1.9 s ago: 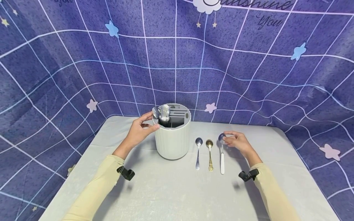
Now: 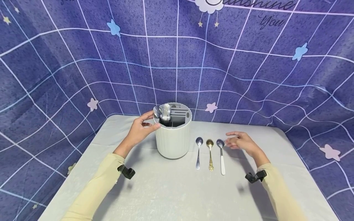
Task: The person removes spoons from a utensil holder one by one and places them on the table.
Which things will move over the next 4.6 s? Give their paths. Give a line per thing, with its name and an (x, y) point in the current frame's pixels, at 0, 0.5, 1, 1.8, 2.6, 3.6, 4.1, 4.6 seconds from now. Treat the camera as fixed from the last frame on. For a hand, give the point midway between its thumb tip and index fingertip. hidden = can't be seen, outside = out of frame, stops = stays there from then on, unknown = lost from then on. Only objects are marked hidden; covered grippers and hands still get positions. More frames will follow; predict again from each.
right hand: (224, 137) (219, 122) (201, 111) (172, 110) (166, 113) (163, 116) stops

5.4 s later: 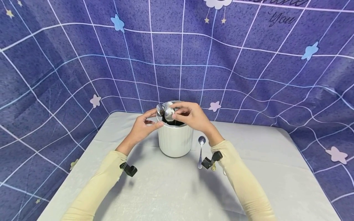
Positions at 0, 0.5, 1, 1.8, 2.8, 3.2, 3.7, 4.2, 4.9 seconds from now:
short silver spoon: (169, 118) (171, 115) (173, 109) (190, 94) (222, 108) (228, 115) (235, 125) (239, 137) (240, 145)
right hand: (168, 112) (169, 106) (173, 95) (192, 80) (224, 94) (229, 100) (236, 110) (238, 121) (238, 129)

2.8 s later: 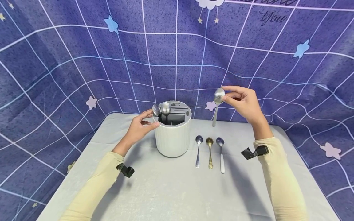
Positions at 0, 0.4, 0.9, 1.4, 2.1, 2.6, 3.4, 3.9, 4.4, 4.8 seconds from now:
short silver spoon: (217, 107) (224, 114) (232, 125) (237, 135) (235, 144) (235, 148) (234, 151) (234, 152) stops
right hand: (219, 93) (224, 100) (231, 109) (234, 119) (234, 127) (234, 133) (232, 134) (231, 136) stops

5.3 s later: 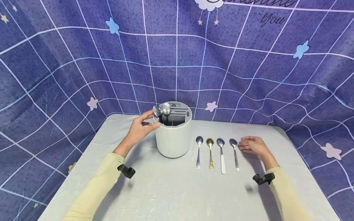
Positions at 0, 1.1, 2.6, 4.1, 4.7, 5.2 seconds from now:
right hand: (237, 141) (212, 108) (164, 106) (165, 108) (166, 100) (167, 91)

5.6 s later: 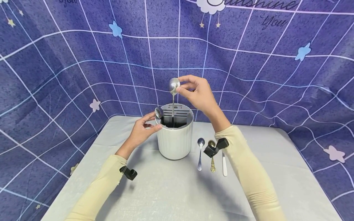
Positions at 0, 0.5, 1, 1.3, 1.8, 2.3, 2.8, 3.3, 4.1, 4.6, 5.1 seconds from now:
long thin silver spoon: (174, 105) (179, 98) (197, 95) (207, 97) (220, 104) (231, 113) (239, 125) (248, 136) (252, 149) (250, 153) (251, 155)
right hand: (173, 85) (179, 78) (198, 76) (208, 79) (222, 86) (231, 95) (238, 107) (246, 116) (249, 130) (247, 135) (247, 136)

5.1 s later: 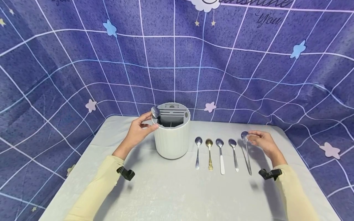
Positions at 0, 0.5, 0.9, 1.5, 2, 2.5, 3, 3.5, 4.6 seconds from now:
right hand: (244, 134) (242, 136) (242, 137) (242, 139) (246, 139) (240, 127) (222, 113) (194, 106) (156, 107)

